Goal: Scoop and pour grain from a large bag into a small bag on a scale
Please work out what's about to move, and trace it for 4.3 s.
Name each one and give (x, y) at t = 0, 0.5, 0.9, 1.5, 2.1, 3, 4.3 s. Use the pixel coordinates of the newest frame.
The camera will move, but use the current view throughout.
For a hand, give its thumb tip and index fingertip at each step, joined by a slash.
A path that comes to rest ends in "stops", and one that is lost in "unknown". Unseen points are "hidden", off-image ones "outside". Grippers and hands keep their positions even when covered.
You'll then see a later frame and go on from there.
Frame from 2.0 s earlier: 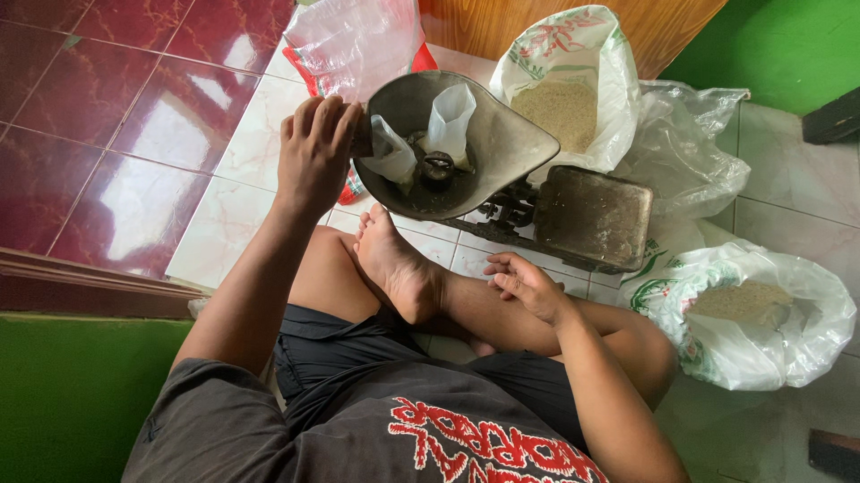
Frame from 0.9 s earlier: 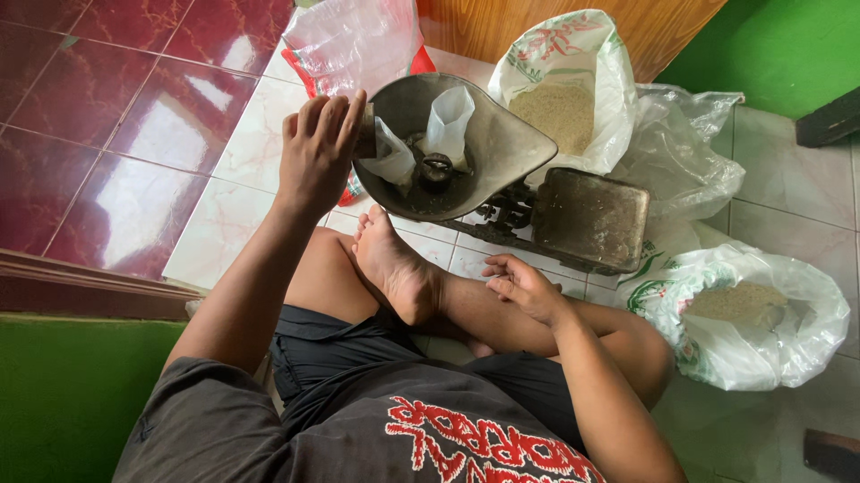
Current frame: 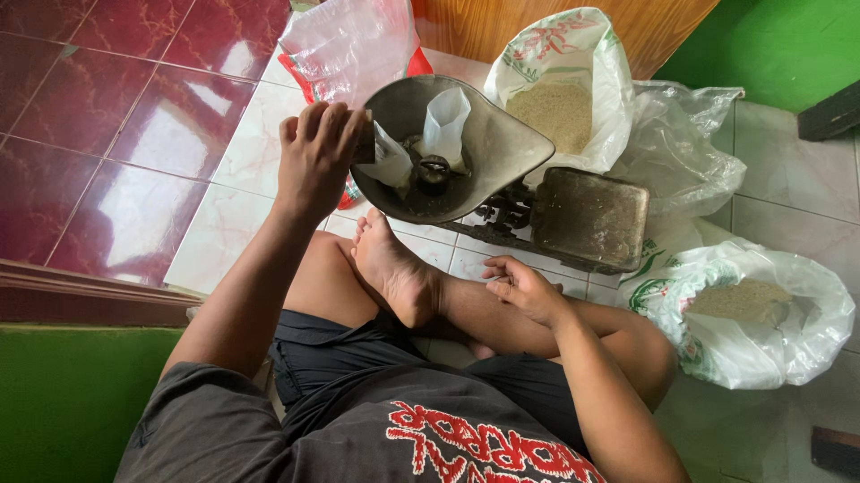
metal scoop cup: (348, 137) (348, 137) (348, 136) (348, 134) (352, 132) (361, 127) (591, 196)
left hand: (331, 158)/(362, 109) (329, 161)/(360, 110) (332, 160)/(362, 105) (331, 155)/(368, 99) (347, 132)/(385, 99) (376, 162)/(339, 76) (360, 191)/(321, 146)
right hand: (490, 285)/(486, 262) (491, 285)/(486, 262) (490, 284)/(485, 261) (491, 285)/(487, 262) (491, 284)/(485, 266) (485, 292)/(483, 270) (627, 205)/(621, 172)

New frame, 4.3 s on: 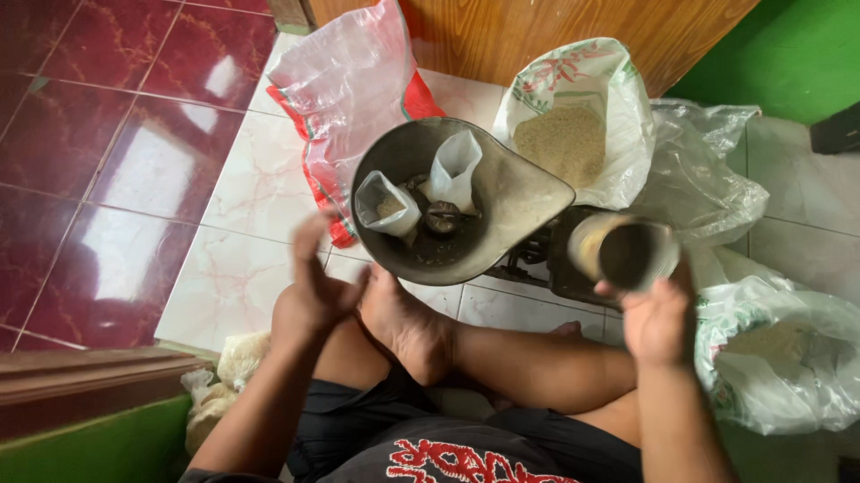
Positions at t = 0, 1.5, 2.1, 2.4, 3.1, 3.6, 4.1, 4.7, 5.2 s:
metal scoop cup: (621, 252) (588, 133) (544, 342) (509, 328) (440, 139) (448, 139) (451, 137) (528, 378) (655, 166)
left hand: (369, 264)/(323, 220) (325, 225)/(310, 207) (497, 390)/(483, 298) (513, 374)/(497, 291) (426, 165)/(454, 107) (430, 158)/(475, 128) (432, 152)/(479, 112) (525, 404)/(529, 348) (361, 333)/(349, 297)
right hand: (665, 267)/(653, 226) (609, 127)/(595, 137) (582, 335)/(547, 304) (550, 347)/(523, 316) (509, 344)/(503, 323) (508, 345)/(500, 323) (510, 349)/(501, 325) (547, 381)/(524, 331) (693, 169)/(690, 165)

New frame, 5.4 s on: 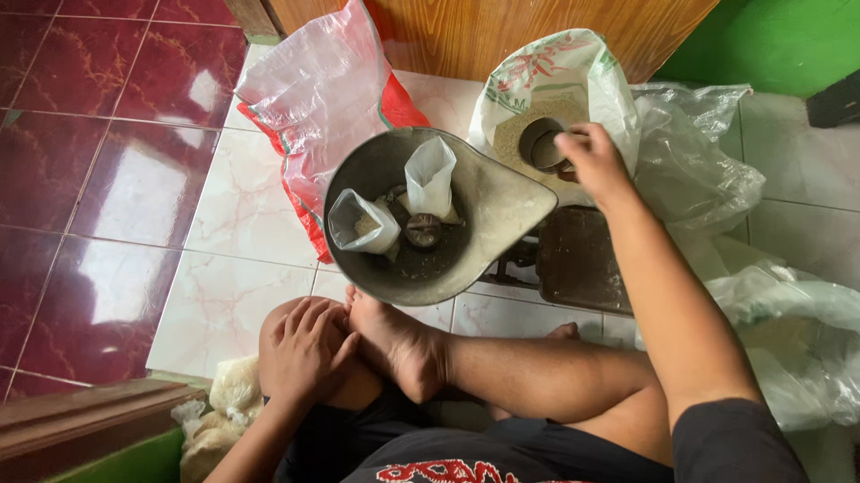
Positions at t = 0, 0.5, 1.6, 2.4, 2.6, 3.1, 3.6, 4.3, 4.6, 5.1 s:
metal scoop cup: (546, 145) (547, 119) (608, 145) (518, 375) (485, 385) (490, 386) (365, 301) (305, 224) (314, 225) (320, 224)
left hand: (356, 336)/(344, 312) (356, 332)/(345, 306) (360, 334)/(346, 309) (381, 378)/(371, 352) (481, 448)/(450, 356) (507, 425)/(471, 332) (399, 333)/(346, 274) (320, 243)/(277, 212) (319, 243)/(292, 206) (320, 239)/(300, 197)
right hand: (559, 137)/(567, 129) (529, 143)/(557, 108) (649, 124)/(606, 124) (528, 344)/(504, 320) (513, 348)/(473, 351) (510, 356)/(470, 351) (530, 323)/(485, 321) (512, 328)/(480, 325) (508, 331)/(480, 326) (500, 334)/(478, 329)

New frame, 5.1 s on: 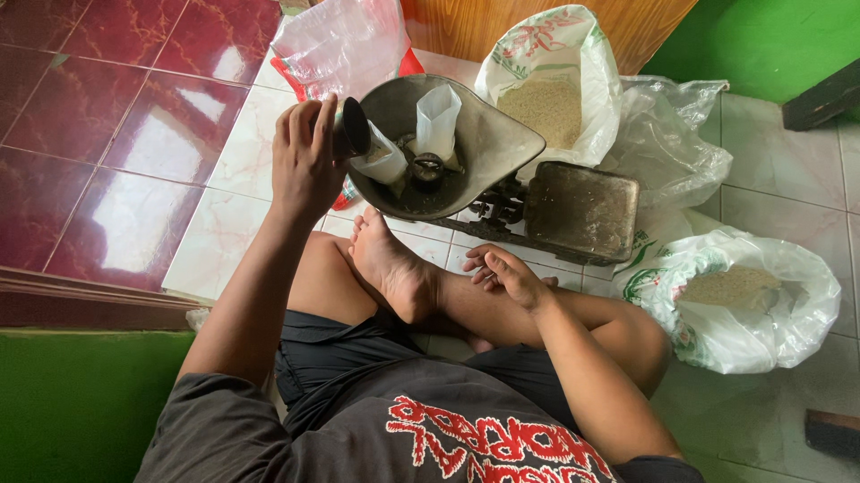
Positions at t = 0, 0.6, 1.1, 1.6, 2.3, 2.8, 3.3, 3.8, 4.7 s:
metal scoop cup: (344, 130) (344, 131) (343, 133) (344, 125) (403, 193) (502, 263) (593, 137) (531, 120) (528, 120)
left hand: (341, 151)/(333, 95) (332, 152)/(346, 99) (324, 154)/(360, 110) (342, 138)/(371, 117) (410, 217)/(387, 163) (482, 300)/(480, 242) (450, 277)/(440, 264) (444, 264)/(446, 258) (441, 265)/(446, 258)
right hand: (487, 253)/(468, 256) (482, 256)/(467, 258) (479, 258)/(466, 260) (480, 260)/(466, 261) (479, 264)/(465, 261) (532, 263)/(502, 234) (613, 136)/(622, 133) (522, 122)/(547, 107) (517, 134)/(524, 114)

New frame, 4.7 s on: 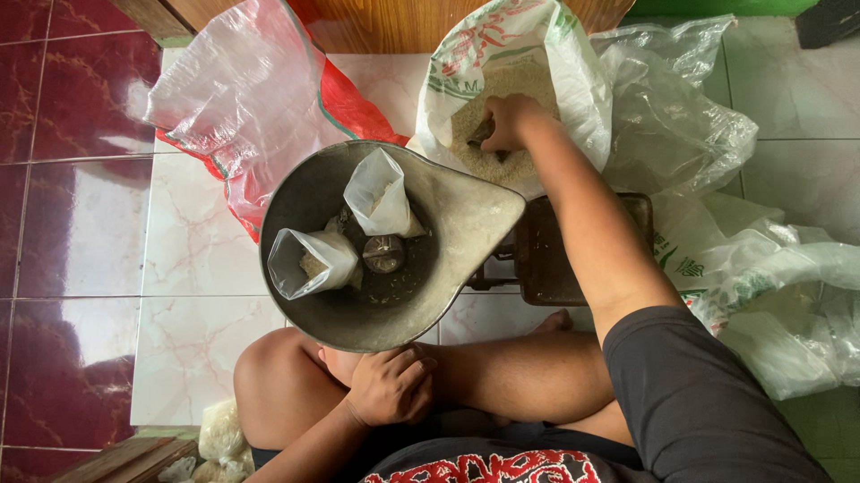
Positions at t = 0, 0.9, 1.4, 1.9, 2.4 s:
metal scoop cup: (494, 130) (534, 115) (521, 338) (469, 370) (284, 270)
left hand: (431, 376)/(435, 364) (431, 389)/(426, 384) (451, 413)/(439, 373) (494, 425)/(448, 348) (346, 299)/(248, 255)
right hand: (484, 152)/(488, 120) (570, 98)/(550, 101) (548, 322)/(525, 283) (527, 346)/(476, 338) (519, 368)/(482, 339)

